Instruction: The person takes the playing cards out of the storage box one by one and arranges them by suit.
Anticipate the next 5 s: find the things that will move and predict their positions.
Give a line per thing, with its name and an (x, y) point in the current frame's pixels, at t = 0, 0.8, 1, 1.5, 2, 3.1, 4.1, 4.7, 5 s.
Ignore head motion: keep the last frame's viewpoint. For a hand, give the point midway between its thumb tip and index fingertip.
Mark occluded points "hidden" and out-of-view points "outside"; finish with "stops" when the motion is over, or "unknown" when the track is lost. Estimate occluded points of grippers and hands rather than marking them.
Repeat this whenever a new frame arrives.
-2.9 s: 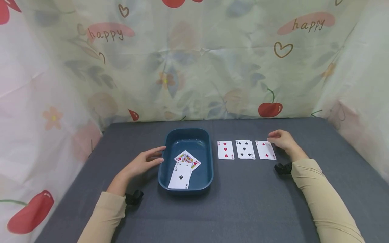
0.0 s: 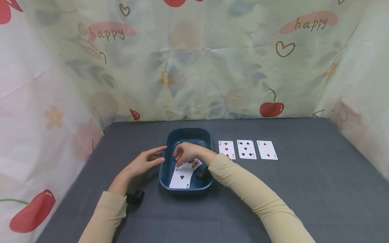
ace of clubs card: (182, 177) (183, 179) (183, 179) (182, 176) (182, 166) (215, 149) (232, 167) (231, 174) (228, 179)
right hand: (177, 160) (178, 168) (178, 169) (177, 165) (177, 153) (211, 134) (225, 152) (224, 158) (224, 152)

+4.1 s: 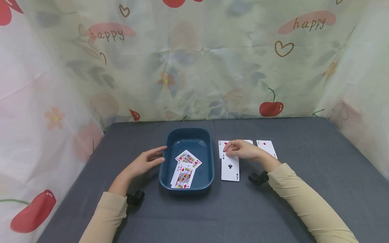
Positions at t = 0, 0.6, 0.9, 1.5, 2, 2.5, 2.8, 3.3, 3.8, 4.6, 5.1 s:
ace of clubs card: (230, 166) (229, 173) stops
queen of diamonds card: (184, 177) (184, 177) (184, 177) (184, 177) (184, 177) (184, 177) (184, 177) (184, 177) (183, 178) (184, 164) (198, 153)
right hand: (225, 152) (224, 158) (224, 152) (207, 143) (186, 146) (176, 154) (178, 160) (180, 166) (179, 166) (183, 152) (197, 140)

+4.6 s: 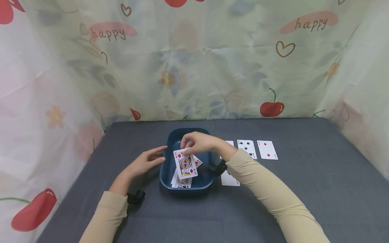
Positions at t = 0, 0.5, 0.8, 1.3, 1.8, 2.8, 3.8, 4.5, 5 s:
queen of diamonds card: (185, 163) (199, 153) (206, 151) (222, 151) (236, 152) (266, 145) (268, 148) stops
right hand: (184, 151) (198, 140) (205, 138) (220, 138) (234, 139) (262, 132) (264, 139) (264, 139) (250, 133)

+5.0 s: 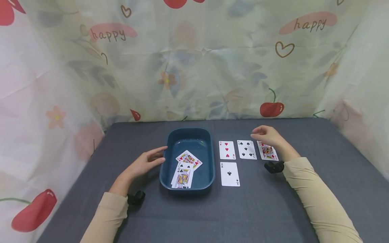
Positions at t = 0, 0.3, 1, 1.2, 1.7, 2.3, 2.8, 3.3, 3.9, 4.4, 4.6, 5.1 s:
king of clubs card: (183, 178) (183, 178) (183, 178) (183, 178) (183, 178) (183, 178) (183, 180) (185, 179) (185, 176) (184, 168) (184, 164) (200, 154)
right hand: (250, 134) (236, 133) (203, 139) (194, 142) (179, 149) (177, 159) (179, 168) (179, 166) (180, 163) (181, 154) (182, 150) (194, 139)

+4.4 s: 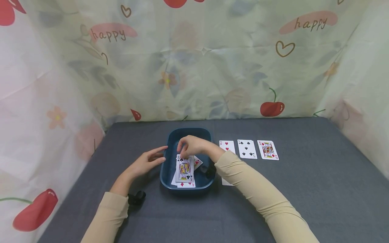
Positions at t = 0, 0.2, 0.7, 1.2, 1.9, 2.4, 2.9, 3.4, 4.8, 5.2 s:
king of clubs card: (185, 168) (185, 164) (200, 154) (216, 150) (228, 156) (230, 163) (230, 167) (230, 172) (227, 178) (227, 178)
right hand: (181, 154) (182, 149) (194, 139) (210, 135) (224, 141) (225, 148) (225, 153) (224, 157) (212, 143) (198, 144)

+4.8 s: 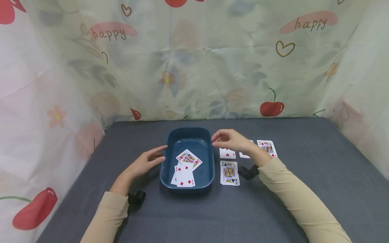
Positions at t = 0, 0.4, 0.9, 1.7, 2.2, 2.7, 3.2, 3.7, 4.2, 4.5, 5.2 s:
four of diamonds card: (185, 175) (185, 175) (185, 175) (185, 175) (185, 176) (184, 177) (184, 176) (184, 178) (181, 174) (186, 172) (207, 154)
right hand: (212, 143) (198, 143) (182, 147) (175, 159) (178, 167) (179, 169) (178, 171) (179, 170) (176, 163) (180, 159) (203, 141)

